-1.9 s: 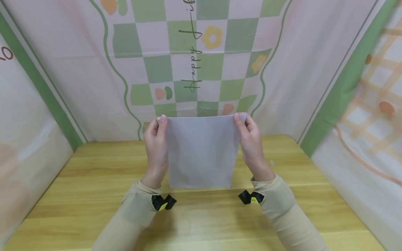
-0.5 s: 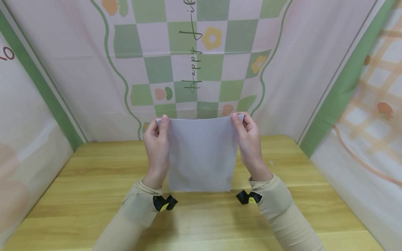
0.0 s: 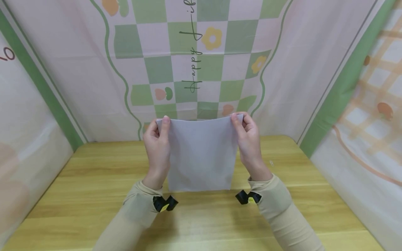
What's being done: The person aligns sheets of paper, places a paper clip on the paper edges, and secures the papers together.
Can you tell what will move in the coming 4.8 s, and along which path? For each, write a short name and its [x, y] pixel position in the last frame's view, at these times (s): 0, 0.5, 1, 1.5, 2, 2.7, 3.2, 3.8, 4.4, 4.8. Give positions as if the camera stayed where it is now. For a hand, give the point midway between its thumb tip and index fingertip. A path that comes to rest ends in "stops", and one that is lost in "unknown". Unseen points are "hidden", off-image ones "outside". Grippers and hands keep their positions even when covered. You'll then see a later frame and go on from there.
left hand: [177, 121] [178, 122] [180, 124] [179, 122] [180, 130] [182, 136] [181, 138] [180, 139] [179, 139] [176, 132]
right hand: [240, 116] [241, 117] [241, 120] [241, 118] [240, 121] [236, 128] [235, 131] stops

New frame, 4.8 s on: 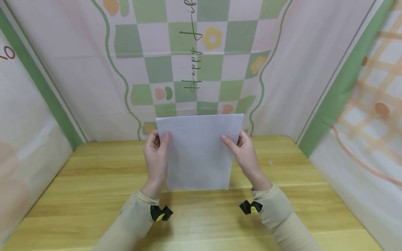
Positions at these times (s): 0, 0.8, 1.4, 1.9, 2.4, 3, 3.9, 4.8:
left hand: [176, 132] [171, 122] [169, 122] [170, 122] stops
right hand: [232, 131] [233, 131] [234, 131] [240, 136] [246, 141] [249, 150] [259, 154] [269, 157]

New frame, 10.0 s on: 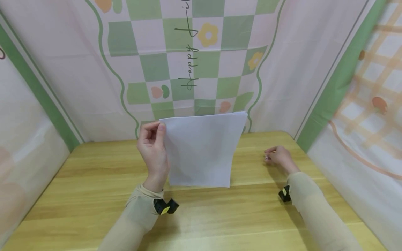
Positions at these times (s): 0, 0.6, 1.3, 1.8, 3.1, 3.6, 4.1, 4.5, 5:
small paper clip: [266, 157] [262, 154] [259, 151] [259, 147] [253, 143] [249, 142] [243, 141] [239, 140] [231, 138]
right hand: [274, 154] [271, 150] [268, 147] [267, 143] [261, 139] [258, 138] [252, 137] [247, 136] [240, 134]

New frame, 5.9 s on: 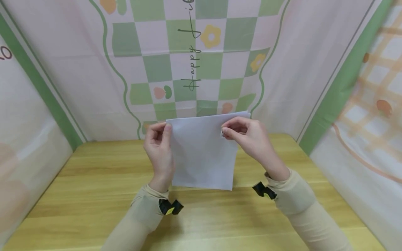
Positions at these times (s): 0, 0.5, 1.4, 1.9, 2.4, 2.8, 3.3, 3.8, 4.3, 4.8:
small paper clip: [222, 133] [213, 129] [203, 124] [197, 121] [194, 120] [191, 117] [190, 116] [189, 117] [186, 117] [185, 118]
right hand: [231, 130] [221, 125] [211, 121] [206, 118] [203, 116] [201, 113] [199, 110] [197, 111] [195, 113] [194, 114]

